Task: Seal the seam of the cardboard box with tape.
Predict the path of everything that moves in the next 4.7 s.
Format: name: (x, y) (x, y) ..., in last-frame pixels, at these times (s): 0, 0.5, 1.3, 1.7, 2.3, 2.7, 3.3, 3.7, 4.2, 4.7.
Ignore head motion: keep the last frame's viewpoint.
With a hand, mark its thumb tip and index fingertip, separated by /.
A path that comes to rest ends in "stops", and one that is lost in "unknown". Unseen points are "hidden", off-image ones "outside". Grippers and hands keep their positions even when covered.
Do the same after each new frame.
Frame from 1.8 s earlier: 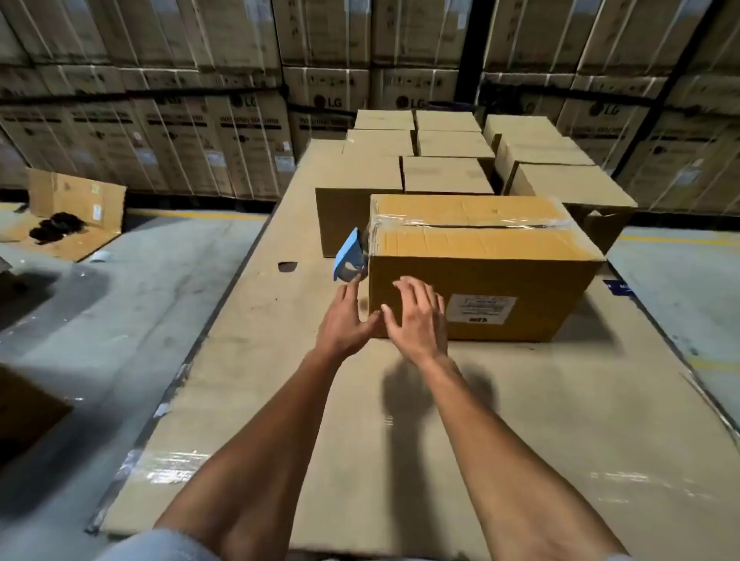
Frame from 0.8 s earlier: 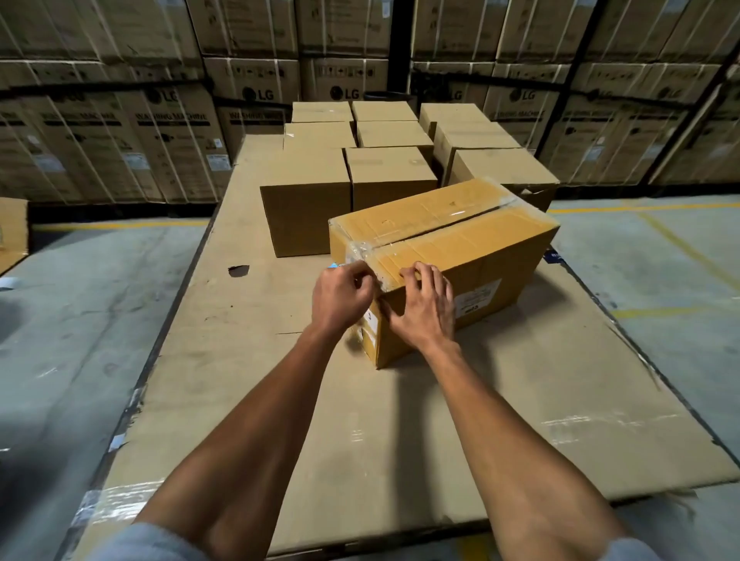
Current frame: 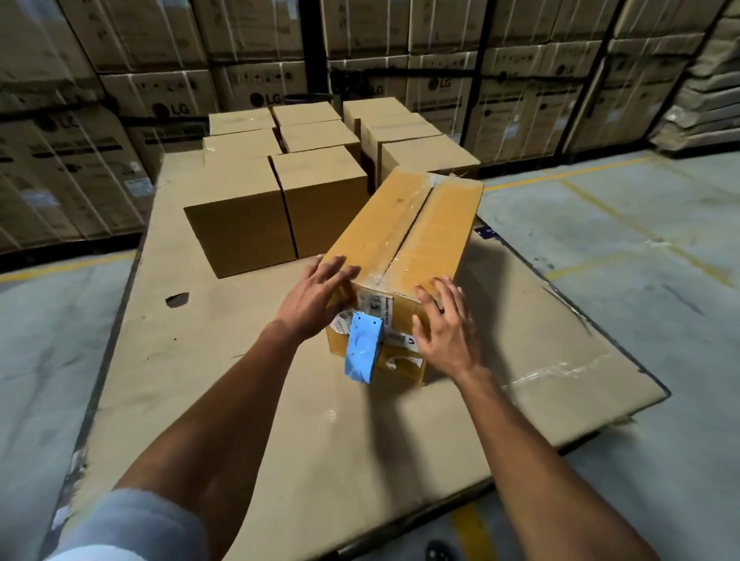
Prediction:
blue tape dispenser with tape roll: (364, 346) (364, 346) (405, 351) (421, 349) (415, 364) (407, 361) (408, 371) (405, 374) stops
left hand: (350, 307)/(355, 265) (358, 317)/(352, 284) (409, 360)/(381, 327) (403, 377)/(389, 331) (406, 377)/(391, 331) (399, 369)/(396, 323) (398, 367)/(393, 328) (388, 373)/(389, 334) (392, 380)/(390, 340) (391, 382)/(390, 341)
right hand: (421, 316)/(420, 284) (426, 311)/(433, 286) (387, 302)/(384, 270) (390, 309)/(384, 272) (392, 311)/(381, 278) (399, 316)/(382, 277) (397, 320)/(381, 276) (396, 328)/(383, 277) (395, 339)/(382, 276) (396, 342)/(377, 279)

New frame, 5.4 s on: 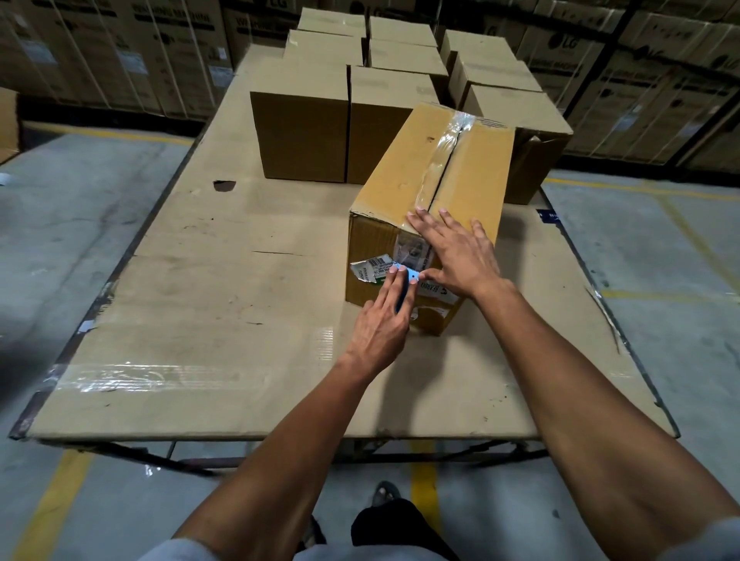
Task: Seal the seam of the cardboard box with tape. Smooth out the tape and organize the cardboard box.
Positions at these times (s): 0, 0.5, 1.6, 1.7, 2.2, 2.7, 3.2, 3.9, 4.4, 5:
blue tape dispenser with tape roll: (401, 289) (397, 291) (381, 314) (376, 316) (341, 307) (299, 313) (254, 315) (237, 309) stops
left hand: (395, 322)/(408, 278) (397, 318)/(406, 279) (373, 292)/(382, 270) (369, 294)/(382, 275) (337, 255)/(349, 259) (304, 329)/(307, 289) (236, 323)/(255, 297) (307, 246)/(306, 224) (408, 237)/(423, 206) (401, 258)/(415, 212)
right hand: (418, 281)/(412, 210) (413, 277)/(409, 208) (401, 304)/(385, 261) (399, 304)/(383, 265) (373, 311)/(366, 274) (307, 331)/(315, 301) (265, 328)/(274, 309) (318, 250)/(317, 229) (428, 230)/(441, 208) (415, 261)/(436, 215)

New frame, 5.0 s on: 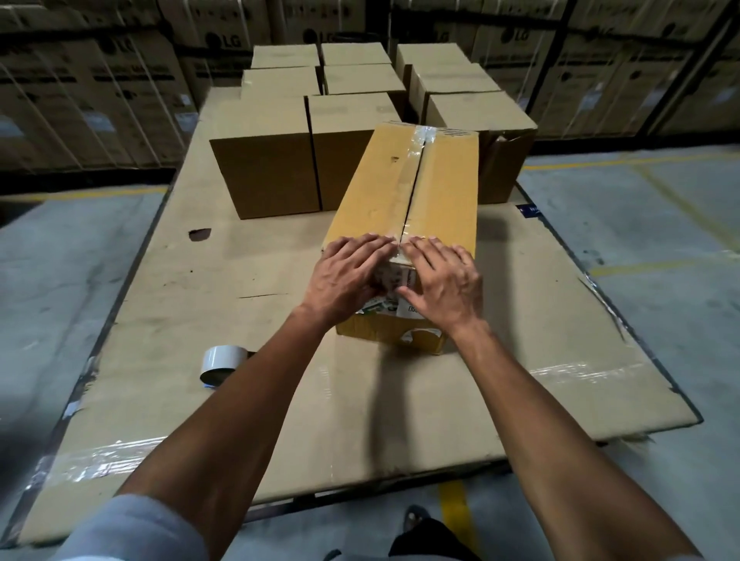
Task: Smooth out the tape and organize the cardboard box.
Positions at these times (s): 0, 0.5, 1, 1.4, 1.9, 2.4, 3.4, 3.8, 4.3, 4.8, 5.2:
left hand: (383, 287)/(389, 239) (387, 273)/(392, 238) (386, 265)/(391, 240) (385, 263)/(390, 239) (385, 281)/(389, 243) (386, 273)/(387, 241) (382, 287)/(385, 244) (386, 263)/(386, 243) (384, 285)/(382, 242) (390, 284)/(385, 242) (381, 300)/(377, 256)
right hand: (398, 289)/(411, 239) (399, 280)/(408, 238) (400, 270)/(405, 239) (400, 265)/(401, 240) (398, 277)/(403, 241) (399, 268)/(405, 240) (392, 262)/(404, 242) (393, 291)/(405, 239) (393, 286)/(407, 236) (394, 272)/(399, 234) (405, 293)/(401, 250)

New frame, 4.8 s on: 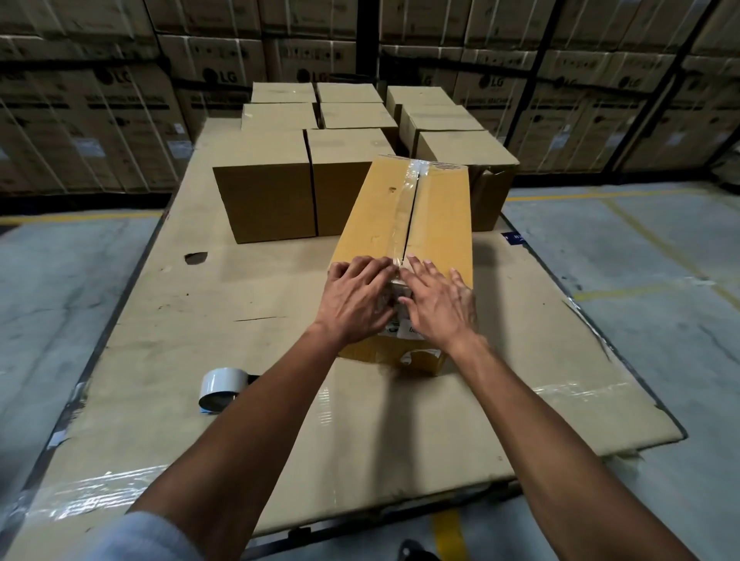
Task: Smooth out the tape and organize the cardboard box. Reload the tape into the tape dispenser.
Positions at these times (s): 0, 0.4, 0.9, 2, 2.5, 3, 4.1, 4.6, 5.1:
yellow-brown taped cardboard box: (405, 257) (403, 257) (405, 258) (398, 260) (395, 255) (380, 242) (370, 216) stops
blue tape dispenser with tape roll: (227, 390) (227, 390) (227, 390) (227, 390) (227, 390) (227, 390) (227, 390) (227, 390) (246, 392)
left hand: (394, 305)/(389, 266) (385, 321)/(382, 279) (404, 307)/(391, 265) (411, 307)/(388, 274) (349, 296)/(350, 245) (338, 291)/(350, 229) (316, 247)/(331, 195) (278, 348)/(284, 306) (235, 379)/(236, 362)
right hand: (398, 294)/(402, 258) (408, 314)/(404, 273) (402, 300)/(407, 257) (419, 296)/(405, 255) (426, 276)/(423, 231) (431, 262)/(422, 219) (408, 236)/(398, 193) (366, 314)/(349, 286) (289, 368)/(288, 356)

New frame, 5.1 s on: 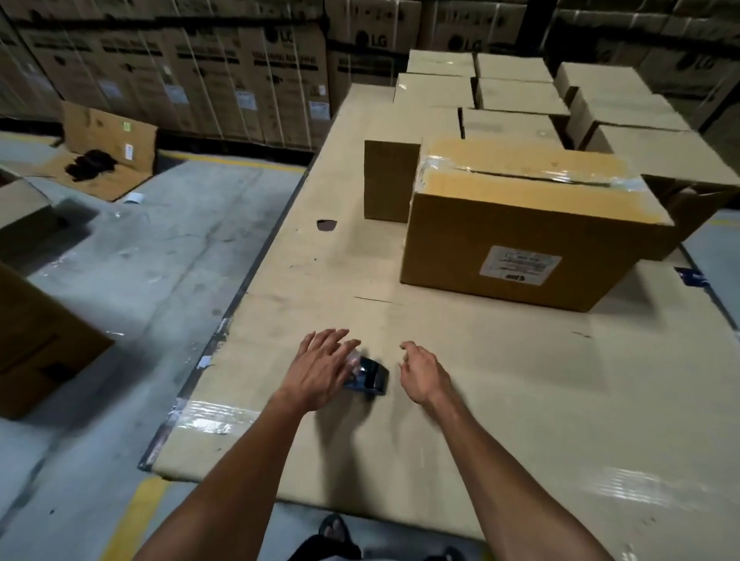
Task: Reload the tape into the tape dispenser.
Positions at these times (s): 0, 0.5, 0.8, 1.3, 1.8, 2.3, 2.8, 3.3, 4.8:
blue tape dispenser with tape roll: (358, 374) (358, 371) (355, 357) (350, 354) (348, 359) (354, 365) (352, 364) (351, 363) (347, 358)
left hand: (353, 360)/(354, 342) (347, 355)/(351, 340) (343, 344)/(344, 329) (335, 341)/(336, 327) (338, 349)/(338, 332) (348, 356)/(346, 330) (346, 359)/(346, 335) (345, 364)/(343, 331) (340, 354)/(339, 326)
right hand: (401, 362)/(401, 349) (395, 372)/(382, 370) (380, 357)/(382, 357) (374, 355)/(377, 358) (366, 364)/(368, 366) (361, 359)/(366, 372) (352, 345)/(364, 370) (365, 349)/(366, 368) (372, 368)/(367, 369)

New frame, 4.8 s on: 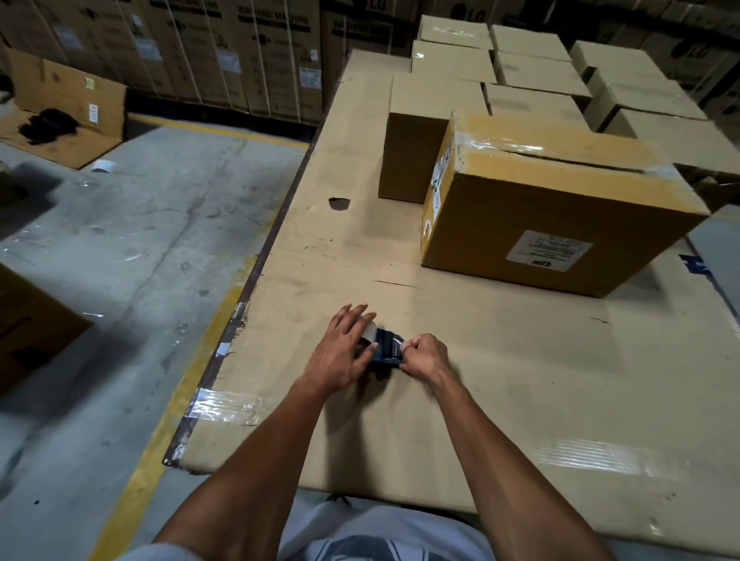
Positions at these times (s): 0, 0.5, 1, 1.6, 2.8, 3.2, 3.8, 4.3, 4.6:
blue tape dispenser with tape roll: (380, 346) (385, 343) (383, 342) (380, 337) (388, 338) (387, 338) (382, 327) (384, 321) (381, 314)
left hand: (375, 342)/(371, 312) (388, 338)/(371, 317) (379, 332)/(362, 306) (371, 324)/(359, 301) (387, 332)/(373, 306) (390, 331)/(372, 306) (380, 314)/(365, 291) (379, 309)/(362, 282) (375, 332)/(374, 287)
right hand: (405, 355)/(399, 357) (405, 342)/(401, 351) (410, 344)/(402, 347) (411, 347)/(402, 350) (412, 326)/(405, 351) (408, 334)/(408, 349) (410, 334)/(411, 337) (416, 323)/(418, 326) (409, 310)/(408, 315)

